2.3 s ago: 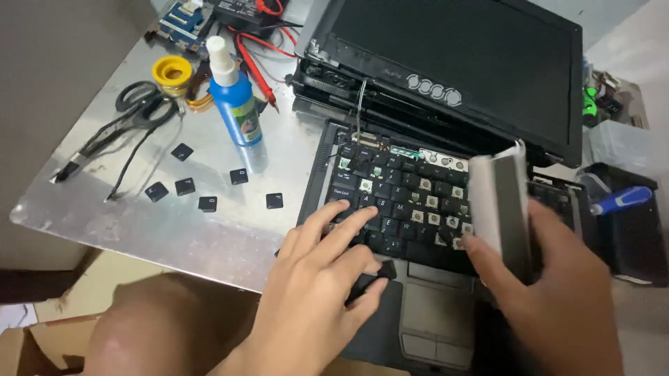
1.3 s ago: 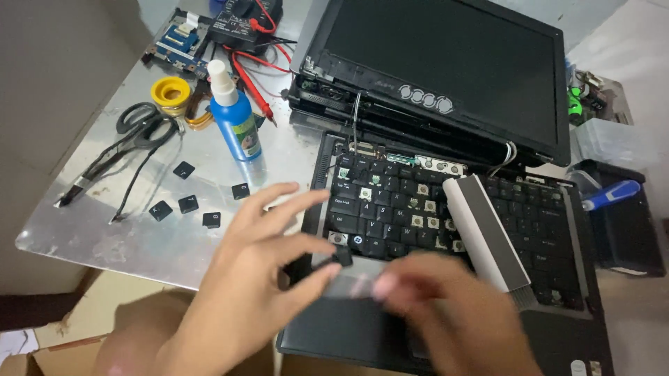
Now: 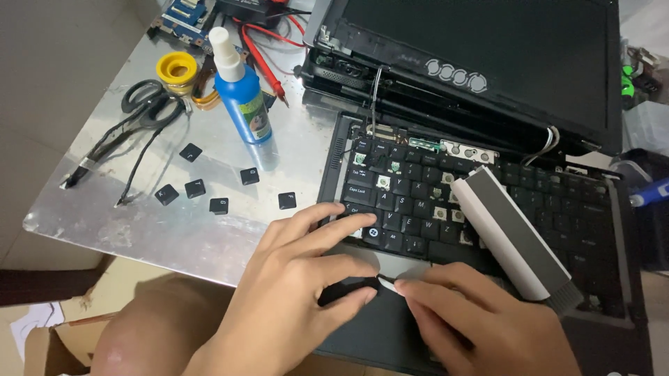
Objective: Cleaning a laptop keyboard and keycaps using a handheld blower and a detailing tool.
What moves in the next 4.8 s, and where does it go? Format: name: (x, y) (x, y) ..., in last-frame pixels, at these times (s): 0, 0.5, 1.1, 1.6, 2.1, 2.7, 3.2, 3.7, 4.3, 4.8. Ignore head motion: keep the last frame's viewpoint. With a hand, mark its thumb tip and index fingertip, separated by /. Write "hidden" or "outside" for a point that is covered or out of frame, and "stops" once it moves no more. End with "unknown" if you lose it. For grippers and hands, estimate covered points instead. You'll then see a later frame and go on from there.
pink detailing pen with white tip: (395, 287) (385, 288) (387, 284) (389, 288) (396, 286) (394, 287) (391, 288) (380, 286) (388, 288) (396, 292)

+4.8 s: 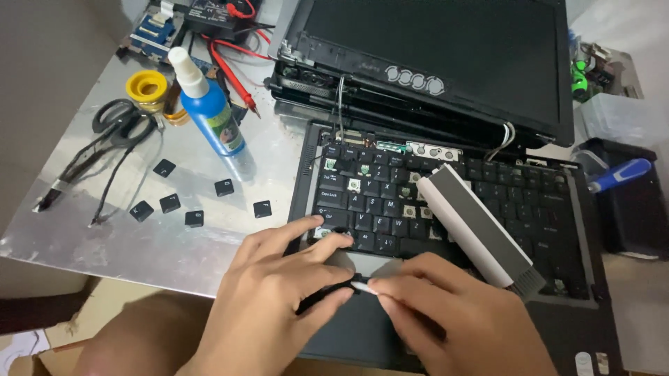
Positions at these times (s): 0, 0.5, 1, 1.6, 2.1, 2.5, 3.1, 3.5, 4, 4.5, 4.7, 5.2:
left hand: (343, 293)/(346, 283) (356, 287)/(335, 295) (355, 291)/(339, 292) (348, 291)/(337, 296) (347, 288)/(334, 292) (349, 291)/(335, 296) (347, 287)/(335, 291) (344, 288)/(334, 292) (351, 292)/(338, 291) stops
right hand: (389, 296)/(371, 290) (384, 317)/(369, 280) (387, 298)/(362, 283) (381, 321)/(359, 291) (390, 296)/(369, 300) (385, 291)/(364, 303) (386, 288)/(371, 285) (388, 286)/(369, 286) (391, 298)/(379, 285) (386, 294)/(375, 295) (388, 292)/(377, 296) (385, 299)/(377, 295)

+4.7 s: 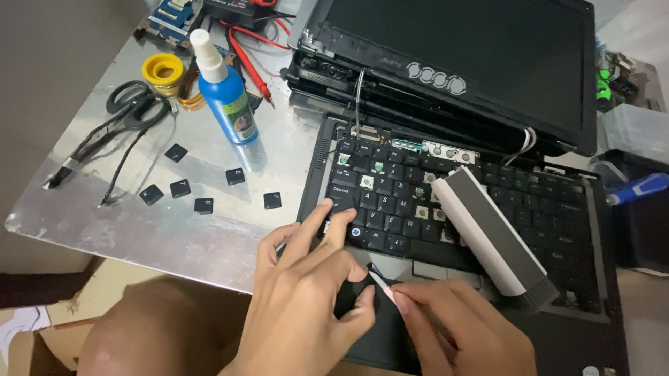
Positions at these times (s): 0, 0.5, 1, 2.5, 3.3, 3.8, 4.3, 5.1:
pink detailing pen with white tip: (389, 292) (386, 288) (386, 292) (389, 285) (393, 286) (385, 280) (389, 291) (391, 289)
left hand: (360, 293)/(348, 287) (361, 290)/(347, 286) (359, 295)/(350, 290) (362, 291)/(349, 291) (374, 284)/(354, 293) stops
right hand: (401, 293)/(389, 296) (397, 299)/(389, 295) (399, 308)/(391, 303) (400, 297)/(393, 291) (405, 297)/(394, 294) (398, 294)/(378, 304) (401, 309)/(393, 316) (405, 308)/(391, 292)

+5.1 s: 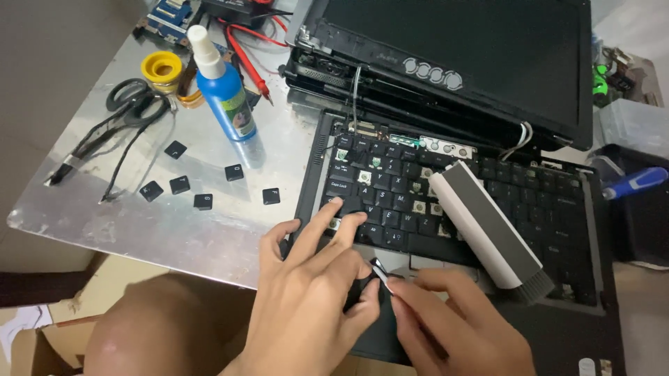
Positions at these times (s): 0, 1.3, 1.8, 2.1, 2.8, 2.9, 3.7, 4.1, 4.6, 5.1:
pink detailing pen with white tip: (388, 282) (384, 274) (381, 272) (385, 280) (385, 281) (392, 290) (391, 289) (407, 300) (405, 300) (412, 302)
right hand: (402, 300)/(388, 285) (400, 288)/(387, 277) (400, 282)/(384, 277) (402, 284)/(391, 280) (405, 293)/(390, 288) (409, 301)/(395, 289) (409, 298)/(392, 287) (408, 295)/(393, 285) stops

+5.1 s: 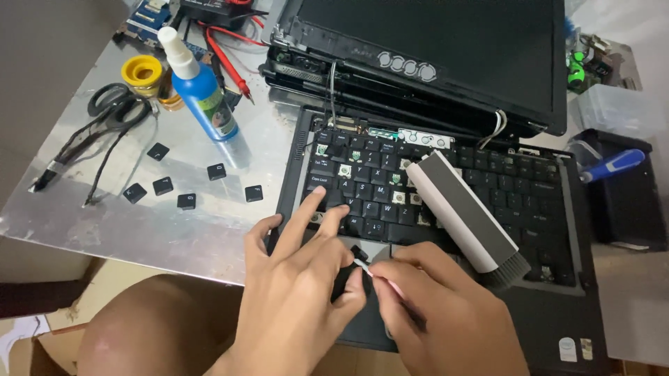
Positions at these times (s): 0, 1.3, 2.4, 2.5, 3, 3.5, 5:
pink detailing pen with white tip: (393, 287) (395, 288) (393, 290) (398, 291) (398, 287) (394, 289) (404, 295)

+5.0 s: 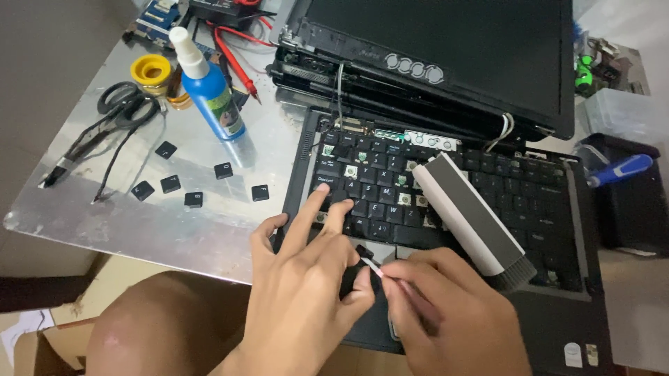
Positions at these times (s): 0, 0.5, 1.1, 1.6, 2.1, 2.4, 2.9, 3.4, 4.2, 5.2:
white and grey keyboard cleaning brush: (473, 219) (473, 219) (473, 219) (473, 219) (473, 219) (473, 219) (474, 208) (481, 203) (465, 198) (347, 266)
pink detailing pen with white tip: (409, 294) (408, 290) (399, 287) (403, 286) (412, 281) (418, 289) (447, 276) (461, 259) (486, 294) (486, 294)
left hand: (355, 271)/(340, 277) (356, 271)/(340, 277) (357, 272)/(341, 277) (358, 270)/(342, 276) (346, 261)/(337, 279) (362, 265)/(343, 271) (363, 266)/(358, 257) (353, 242)/(385, 245) (366, 237)/(393, 229) (238, 168)/(267, 166)
right hand: (392, 280)/(384, 273) (390, 275)/(383, 271) (380, 274)/(370, 269) (383, 274)/(370, 268) (392, 266)/(383, 262) (395, 273)/(386, 270) (428, 262)/(418, 250) (456, 245)/(449, 233) (468, 210)/(459, 221) (354, 287)/(350, 303)

